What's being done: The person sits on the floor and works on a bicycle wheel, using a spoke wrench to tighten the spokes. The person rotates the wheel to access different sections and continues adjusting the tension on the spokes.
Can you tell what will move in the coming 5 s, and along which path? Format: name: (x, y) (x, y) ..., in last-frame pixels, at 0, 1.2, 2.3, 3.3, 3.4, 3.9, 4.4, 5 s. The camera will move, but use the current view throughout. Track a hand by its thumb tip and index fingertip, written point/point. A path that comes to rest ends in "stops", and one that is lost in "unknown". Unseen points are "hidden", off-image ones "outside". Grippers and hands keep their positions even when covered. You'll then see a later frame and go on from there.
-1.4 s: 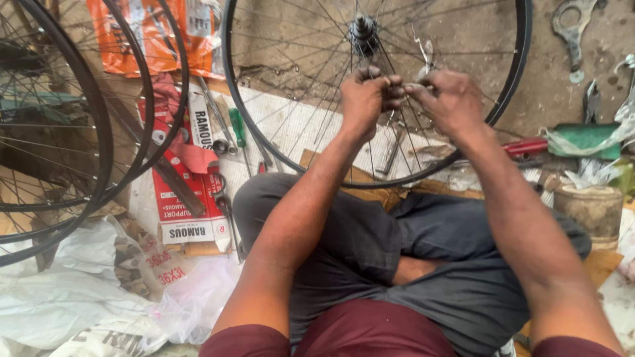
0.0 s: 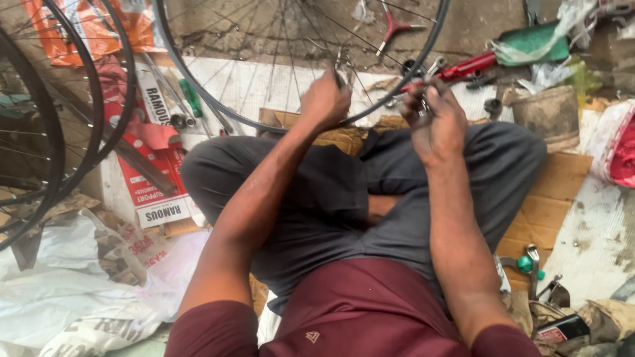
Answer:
black spoked bicycle wheel: (300, 15) (319, 28) (318, 4) outside outside outside outside outside
left hand: (350, 86)/(337, 82) (382, 82)/(373, 83) (375, 87)/(364, 77) (388, 95)/(376, 97) (387, 95)/(376, 97) (379, 84)/(372, 84) (388, 93)/(380, 92) (390, 89)/(380, 90)
right hand: (432, 92)/(430, 83) (383, 114)/(390, 112) (381, 109)/(390, 100) (382, 109)/(390, 98) (383, 110)/(389, 99) (382, 111)/(391, 102) (386, 104)/(397, 96) (385, 107)/(394, 92)

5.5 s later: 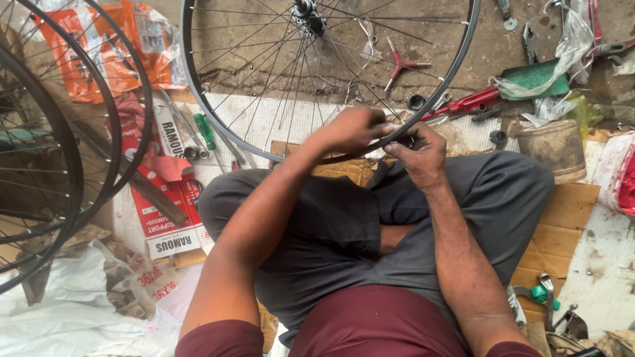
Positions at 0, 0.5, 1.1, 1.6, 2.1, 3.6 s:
black spoked bicycle wheel: (322, 22) (316, 37) (298, 50) (299, 50) (295, 54) (303, 58)
left hand: (390, 128)/(379, 130) (384, 132)/(372, 136) (340, 123)/(337, 127) (371, 132)/(369, 130) (373, 137)/(371, 142) (376, 130)/(375, 138)
right hand: (390, 146)/(394, 134) (386, 149)/(388, 138) (396, 121)/(400, 127) (402, 119)/(409, 118) (459, 109)/(459, 104) (373, 96)/(391, 91)

